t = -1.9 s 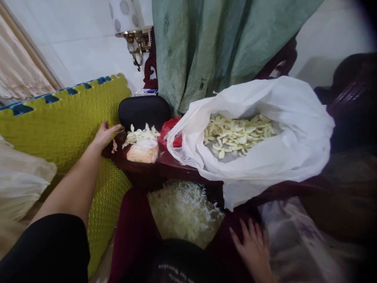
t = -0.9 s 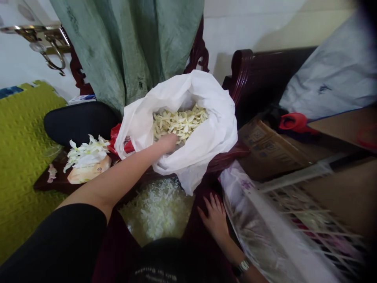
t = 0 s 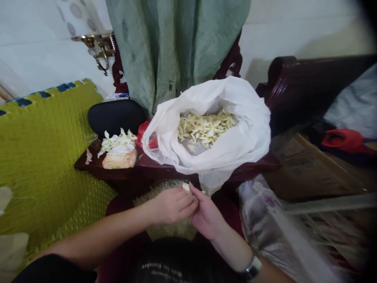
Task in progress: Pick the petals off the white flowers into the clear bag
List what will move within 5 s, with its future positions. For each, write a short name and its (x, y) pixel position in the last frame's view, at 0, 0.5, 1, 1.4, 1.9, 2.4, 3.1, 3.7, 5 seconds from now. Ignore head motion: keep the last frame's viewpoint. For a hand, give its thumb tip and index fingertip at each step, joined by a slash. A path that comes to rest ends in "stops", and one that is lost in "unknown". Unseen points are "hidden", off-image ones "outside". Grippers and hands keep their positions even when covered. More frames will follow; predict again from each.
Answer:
white flower with layered petals: (186, 188) (196, 210) (206, 193) (193, 182) (185, 179) (174, 180) (189, 194) (182, 200) hidden
left hand: (195, 209)/(201, 207) (148, 136)/(147, 132) (149, 131)/(145, 129) (172, 196)/(178, 184) (175, 180)/(176, 179) (167, 172)/(167, 173) (179, 192)/(182, 191) (181, 186)/(175, 193) (194, 184)/(197, 159)
right hand: (187, 183)/(181, 185) (196, 200)/(186, 204) (210, 182)/(192, 179) (199, 176)/(187, 167) (184, 186)/(178, 178) (195, 177)/(186, 177) (194, 179)/(184, 183) (191, 177)/(178, 180) (190, 165)/(170, 162)

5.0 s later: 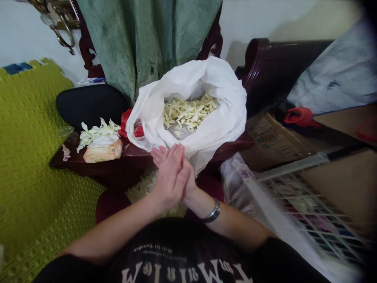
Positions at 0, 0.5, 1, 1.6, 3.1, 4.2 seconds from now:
left hand: (180, 165)/(182, 141) (168, 148)/(163, 120) (188, 158)/(185, 122) (164, 140)/(168, 133) (167, 155)/(167, 154) (169, 156)/(165, 155)
right hand: (176, 149)/(157, 148) (174, 141)/(163, 129) unknown

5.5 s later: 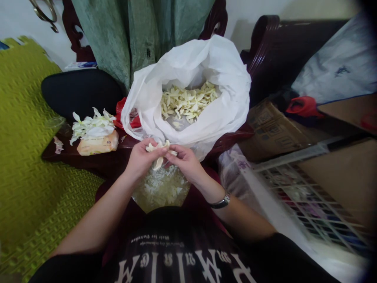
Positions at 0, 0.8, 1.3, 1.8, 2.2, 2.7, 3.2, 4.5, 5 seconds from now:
white flower with layered petals: (160, 153) (161, 153) (160, 153) (160, 153) (162, 155) (157, 153) (159, 161) (157, 157) (160, 163)
left hand: (167, 150)/(158, 148) (169, 149)/(163, 149) (170, 150)/(160, 152) (170, 150)/(164, 151) (168, 148)/(161, 150) (156, 144)/(152, 145) (167, 153)/(163, 156) (161, 151)/(152, 152) (170, 154)/(168, 151)
right hand: (164, 154)/(161, 151) (165, 152)/(163, 152) (165, 152)/(163, 152) (167, 153)/(166, 155) (171, 149)/(169, 150) (181, 151)/(180, 151) (162, 158)/(162, 151) (181, 150)/(184, 149) (174, 156)/(175, 155)

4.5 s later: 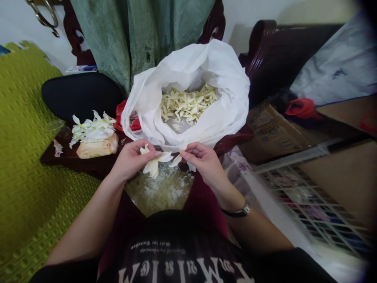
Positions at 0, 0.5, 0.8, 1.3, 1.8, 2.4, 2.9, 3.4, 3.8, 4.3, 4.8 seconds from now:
white flower with layered petals: (157, 160) (160, 166) (163, 167) (160, 165) (164, 165) (161, 167) (158, 162) (153, 163) (160, 163) (159, 167) (159, 168)
left hand: (161, 155)/(152, 155) (171, 157)/(168, 154) (175, 159)/(171, 160) (170, 156)/(164, 156) (172, 152)/(164, 157) (168, 156)/(162, 159) (161, 153)/(159, 152) (162, 153)/(160, 143) (168, 153)/(165, 145) (169, 157)/(164, 153) (170, 155)/(168, 155)
right hand: (181, 153)/(184, 152) (174, 159)/(175, 158) (174, 163)/(172, 161) (181, 160)/(181, 160) (164, 162)/(164, 158) (173, 154)/(170, 153) (188, 152)/(188, 156) (179, 156)/(182, 143) (168, 157)/(170, 146) (176, 161)/(176, 143) (167, 159)/(167, 159)

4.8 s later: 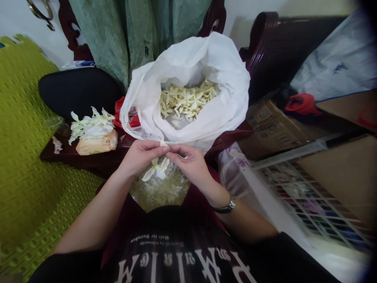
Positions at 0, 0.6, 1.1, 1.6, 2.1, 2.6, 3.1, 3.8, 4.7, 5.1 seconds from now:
white flower with layered petals: (158, 164) (161, 160) (164, 162) (164, 159) (153, 159) (159, 162) (160, 154) (161, 155) (160, 146) (165, 156)
left hand: (169, 150)/(167, 151) (167, 150)/(156, 153) (171, 153)/(171, 144) (173, 150)/(160, 152) (164, 147)/(160, 144) (171, 145)/(169, 141) (169, 150)/(162, 153) (169, 149)/(163, 152) (158, 143)/(157, 141) (164, 151)/(156, 151)
right hand: (166, 154)/(166, 154) (170, 151)/(171, 151) (171, 151)/(171, 149) (169, 152)/(168, 151) (191, 143)/(190, 144) (161, 163)/(162, 158) (165, 156)/(164, 154) (167, 152)/(167, 154) (187, 141)/(186, 143) (180, 151)/(184, 150)

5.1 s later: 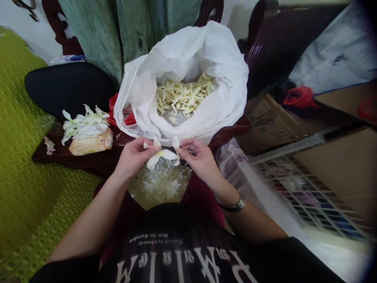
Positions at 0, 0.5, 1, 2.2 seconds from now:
white flower with layered petals: (161, 154) (167, 155) (172, 153) (166, 156)
left hand: (161, 150)/(152, 149) (164, 151)/(157, 152) (163, 153)/(157, 150) (169, 151)/(165, 157)
right hand: (177, 149)/(181, 148) (177, 149)/(172, 162) (176, 153)/(176, 159) (171, 152)/(164, 154)

